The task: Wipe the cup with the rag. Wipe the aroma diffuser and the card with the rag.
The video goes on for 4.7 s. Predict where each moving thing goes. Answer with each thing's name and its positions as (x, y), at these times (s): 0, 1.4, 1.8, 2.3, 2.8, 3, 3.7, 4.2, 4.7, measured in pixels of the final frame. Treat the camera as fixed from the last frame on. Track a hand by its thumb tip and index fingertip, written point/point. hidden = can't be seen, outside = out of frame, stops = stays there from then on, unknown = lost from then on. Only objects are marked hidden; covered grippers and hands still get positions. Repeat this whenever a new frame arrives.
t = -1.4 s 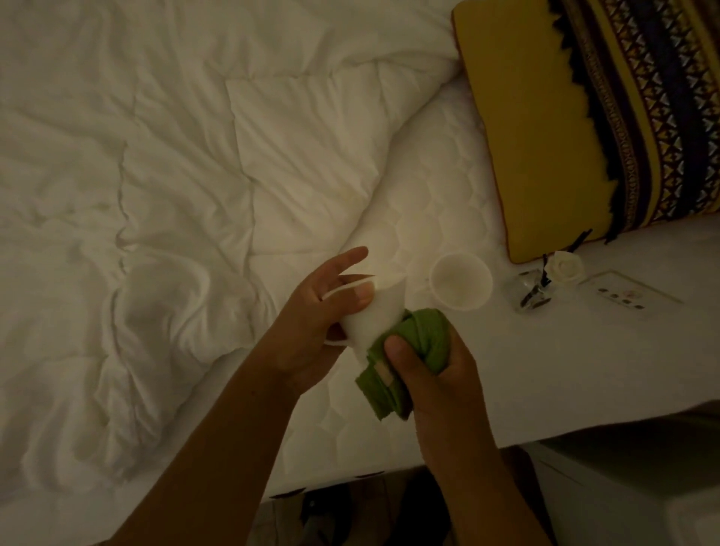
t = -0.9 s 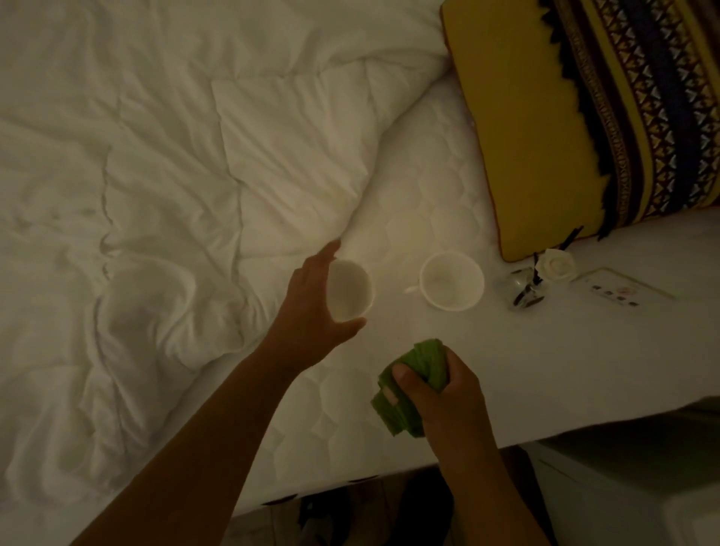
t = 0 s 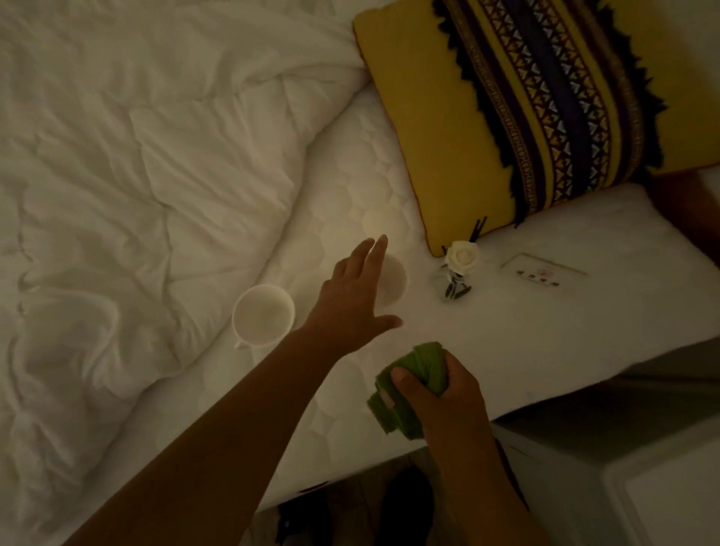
white cup: (384, 281) (360, 345) (362, 364) (371, 378) (362, 341) (363, 291) (345, 298) stops
green rag: (407, 388) (423, 348) (420, 371) (390, 385) (407, 396) (413, 406) (484, 412) (515, 413) (507, 331)
reed aroma diffuser with white rose: (457, 277) (457, 277) (457, 277) (457, 277) (457, 277) (457, 277) (457, 277) (458, 271) (477, 285)
left hand: (402, 321)/(382, 236) (357, 320)/(373, 274) (374, 336)/(386, 287) (396, 331)/(368, 307) (371, 324)/(341, 272) (396, 298)/(339, 229) (418, 302)/(412, 261) (475, 279)/(465, 262) (500, 292)/(499, 282)
right hand: (393, 369)/(410, 356) (420, 320)/(394, 297) (415, 324)/(398, 322) (356, 374)/(392, 333) (397, 369)/(407, 383) (400, 386)/(404, 380) (473, 396)/(477, 395) (520, 396)/(500, 374) (499, 325)/(524, 286)

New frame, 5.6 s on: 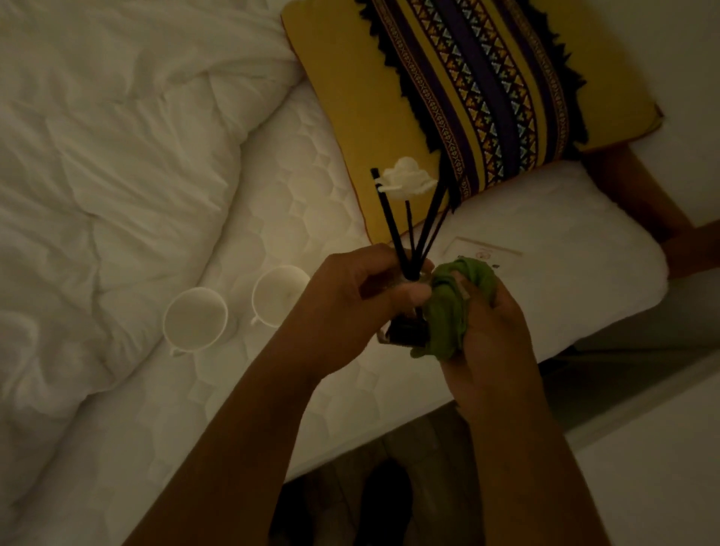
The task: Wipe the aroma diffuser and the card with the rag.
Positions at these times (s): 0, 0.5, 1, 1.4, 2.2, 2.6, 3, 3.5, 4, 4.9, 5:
green rag: (452, 306) (424, 315) (437, 326) (446, 329) (473, 336) (511, 338) (531, 354) (531, 313) (517, 317) (510, 353) (514, 347)
reed aroma diffuser with white rose: (408, 293) (383, 275) (399, 286) (407, 299) (378, 280) (383, 277) stops
no-smoking sign card: (484, 253) (484, 253) (484, 253) (484, 253) (484, 253) (484, 253) (486, 260) (492, 299) (477, 336) (469, 339) (459, 335)
left hand: (420, 285)/(429, 266) (393, 269)/(412, 265) (412, 285)/(426, 283) (417, 292)/(424, 282) (389, 289)/(378, 276) (444, 307)/(442, 291) (459, 265)/(453, 240) (478, 301)/(491, 298) (452, 328)/(467, 321) (438, 351)/(447, 330) (428, 350)/(437, 329)
right hand: (447, 277)/(440, 263) (406, 297)/(418, 289) (424, 309)/(432, 294) (450, 305)/(440, 295) (470, 317)/(476, 314) (506, 321)/(513, 319) (523, 338)/(538, 330) (522, 306)/(538, 282) (505, 301)/(522, 294) (503, 332)/(513, 328) (505, 331)/(520, 320)

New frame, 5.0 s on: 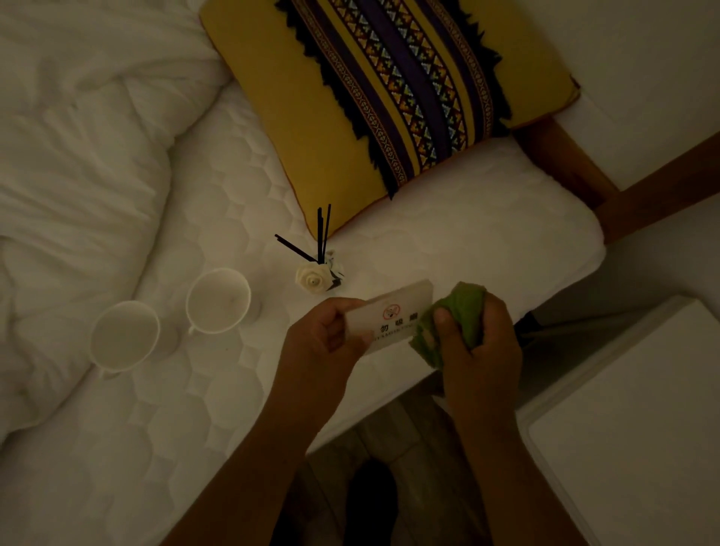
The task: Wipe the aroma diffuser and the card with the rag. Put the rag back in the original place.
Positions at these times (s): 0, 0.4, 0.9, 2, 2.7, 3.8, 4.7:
green rag: (450, 323) (366, 320) (386, 329) (480, 339) (443, 381) hidden hidden
no-smoking sign card: (389, 316) hidden hidden (420, 240) (474, 239) hidden hidden
left hand: (367, 338)/(371, 314) (363, 344)/(380, 347) (376, 354)/(387, 353) (399, 253)/(405, 241) (362, 328)/(397, 335) unknown
right hand: (441, 309)/(454, 296) (353, 312)/(363, 290) (380, 310)/(383, 290) (477, 317)/(477, 320) (425, 359)/(406, 334) unknown

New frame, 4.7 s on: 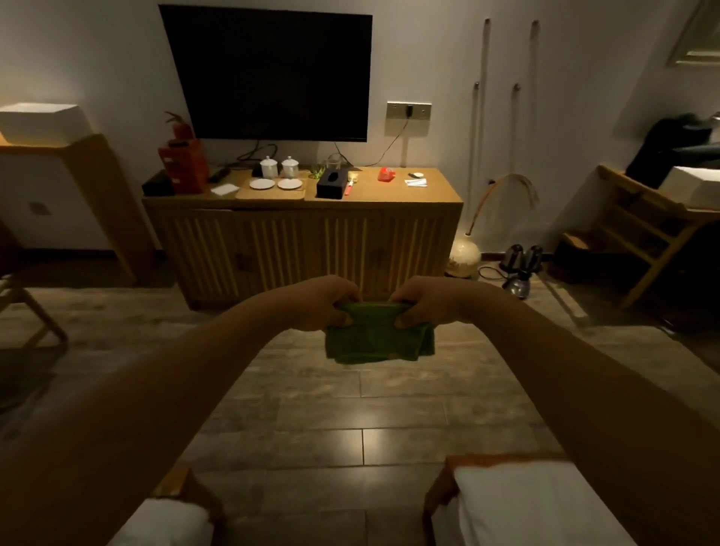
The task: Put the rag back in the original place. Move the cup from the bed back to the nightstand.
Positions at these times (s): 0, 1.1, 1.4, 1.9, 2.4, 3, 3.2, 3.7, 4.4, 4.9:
green rag: (378, 332) (405, 167) (398, 173) (395, 190) (400, 188) hidden hidden hidden hidden hidden
left hand: (350, 320)/(363, 310) (394, 160)/(395, 161) (388, 167)/(385, 166) (388, 187)/(384, 188) (401, 183)/(398, 181) (477, 196)/(482, 197) (484, 224)/(492, 227) (444, 364)/(453, 374) unknown
right hand: (397, 322)/(386, 322) (413, 164)/(412, 163) (404, 170)/(406, 174) (403, 188)/(407, 189) (408, 187)/(413, 188) (475, 208)/(477, 207) (477, 232)/(481, 236) (405, 391)/(402, 413) unknown

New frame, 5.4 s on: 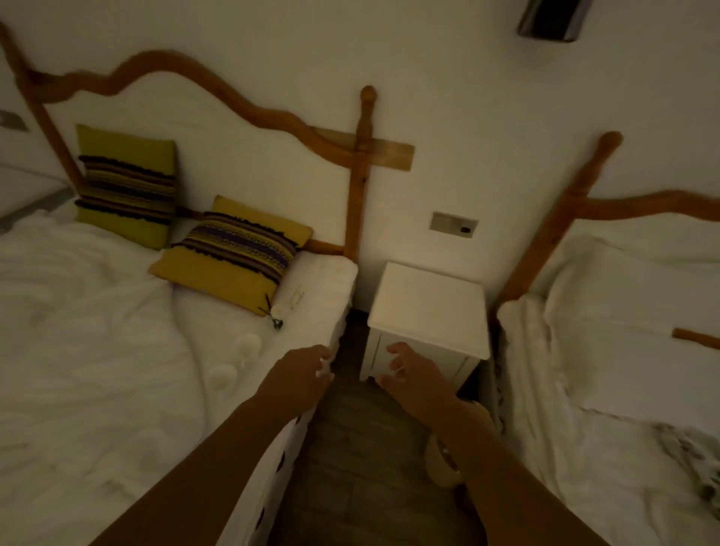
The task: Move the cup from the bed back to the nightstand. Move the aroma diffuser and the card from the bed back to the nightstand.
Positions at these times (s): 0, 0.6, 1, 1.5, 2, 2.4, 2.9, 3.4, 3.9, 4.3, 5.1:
white cup: (223, 378) (223, 378) (223, 378) (217, 382) (281, 354) (367, 301) (397, 274) (401, 268) stops
white cup: (249, 348) (249, 348) (249, 348) (242, 354) (312, 331) (397, 294) (421, 281) (422, 275) stops
left hand: (331, 372)/(329, 356) (259, 349)/(241, 342) (243, 374)/(198, 375) (235, 379)/(198, 375) (296, 356)/(266, 344) (376, 306)/(359, 288) (400, 283)/(394, 262) (403, 277)/(397, 255) (385, 282)/(378, 272) (337, 311)/(335, 308) (282, 326)/(261, 317)
right hand: (376, 374)/(386, 347) (288, 330)/(281, 315) (259, 355)/(248, 322) (242, 368)/(232, 337) (305, 341)/(306, 313) (386, 298)/(400, 278) (411, 282)/(430, 269) (410, 277)/(430, 263) (403, 284)/(415, 270) (353, 302)/(354, 288) (284, 309)/(286, 281)

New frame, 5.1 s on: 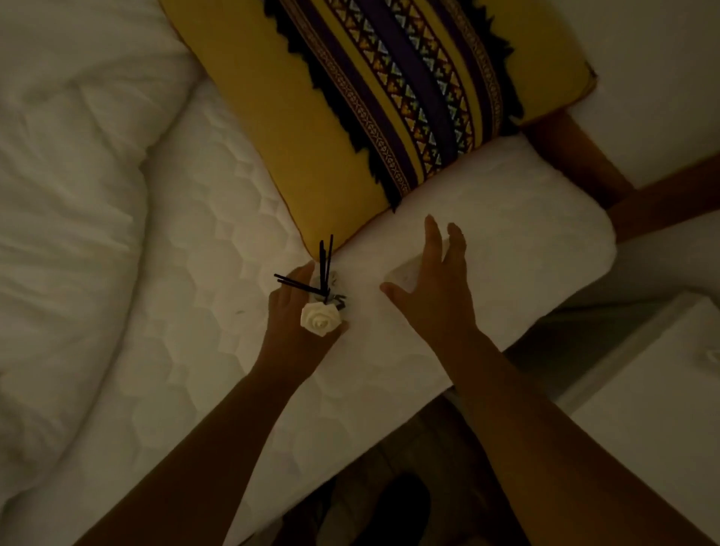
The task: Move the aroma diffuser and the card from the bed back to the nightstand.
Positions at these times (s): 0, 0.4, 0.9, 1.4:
reed aroma diffuser with white rose: (325, 299) (356, 305) (646, 426) outside
no-smoking sign card: (412, 274) (455, 302) outside outside
left hand: (348, 323)/(319, 271) (376, 321)/(368, 291) (640, 461)/(667, 431) outside
right hand: (381, 283)/(432, 216) (424, 295)/(477, 265) outside outside

